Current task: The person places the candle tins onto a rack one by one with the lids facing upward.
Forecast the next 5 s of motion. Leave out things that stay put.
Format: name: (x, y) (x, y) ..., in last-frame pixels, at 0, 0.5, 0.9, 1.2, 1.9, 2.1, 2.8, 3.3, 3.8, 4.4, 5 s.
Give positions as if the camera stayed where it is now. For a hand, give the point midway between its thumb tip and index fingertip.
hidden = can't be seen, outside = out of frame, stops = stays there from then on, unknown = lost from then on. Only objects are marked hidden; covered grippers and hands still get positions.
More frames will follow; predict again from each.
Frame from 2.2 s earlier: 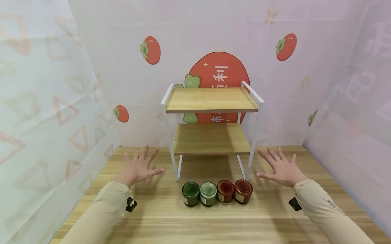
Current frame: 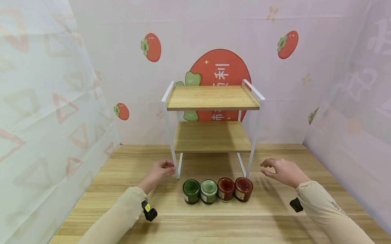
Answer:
right hand: (263, 170) (263, 169) (262, 166) (257, 167) (249, 173) (247, 176) (246, 184) (246, 186) (245, 188) (245, 191) (244, 192)

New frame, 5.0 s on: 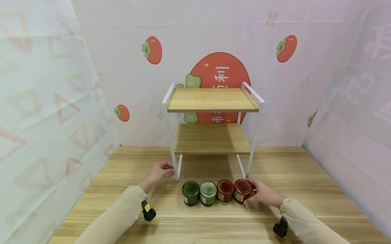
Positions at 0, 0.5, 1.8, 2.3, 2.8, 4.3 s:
amber candle jar with black lid: (243, 191) (243, 191) (244, 178) (245, 175) (245, 169) (209, 84)
right hand: (243, 194) (243, 194) (245, 175) (244, 173) (245, 167) (208, 77)

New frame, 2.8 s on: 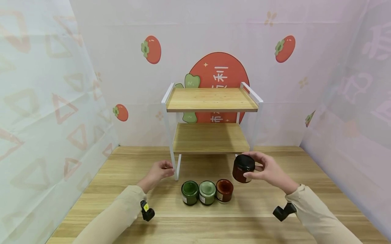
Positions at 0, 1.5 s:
amber candle jar with black lid: (244, 168) (208, 84)
right hand: (244, 166) (207, 76)

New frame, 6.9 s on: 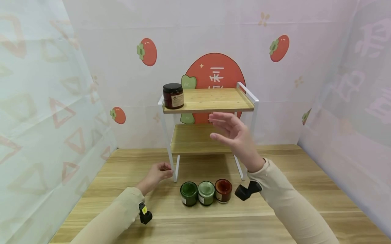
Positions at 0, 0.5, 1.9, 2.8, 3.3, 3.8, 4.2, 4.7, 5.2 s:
amber candle jar with silver lid: (223, 191) (223, 191) (223, 191) (223, 191) (223, 191) (224, 191) (227, 179) (229, 169) (228, 174)
right hand: (212, 126) (216, 159) (224, 188) (223, 194) (223, 194) (224, 194) (228, 182) (228, 171) (227, 171)

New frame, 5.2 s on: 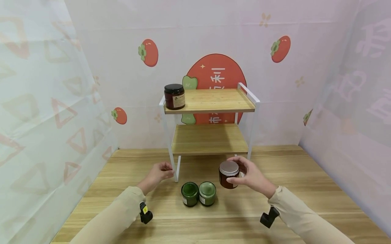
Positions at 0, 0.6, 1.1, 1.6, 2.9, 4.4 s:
amber candle jar with silver lid: (229, 175) (230, 169) (230, 159) (225, 142) (218, 95) (197, 91)
right hand: (228, 171) (229, 165) (229, 155) (225, 137) (217, 87) (196, 83)

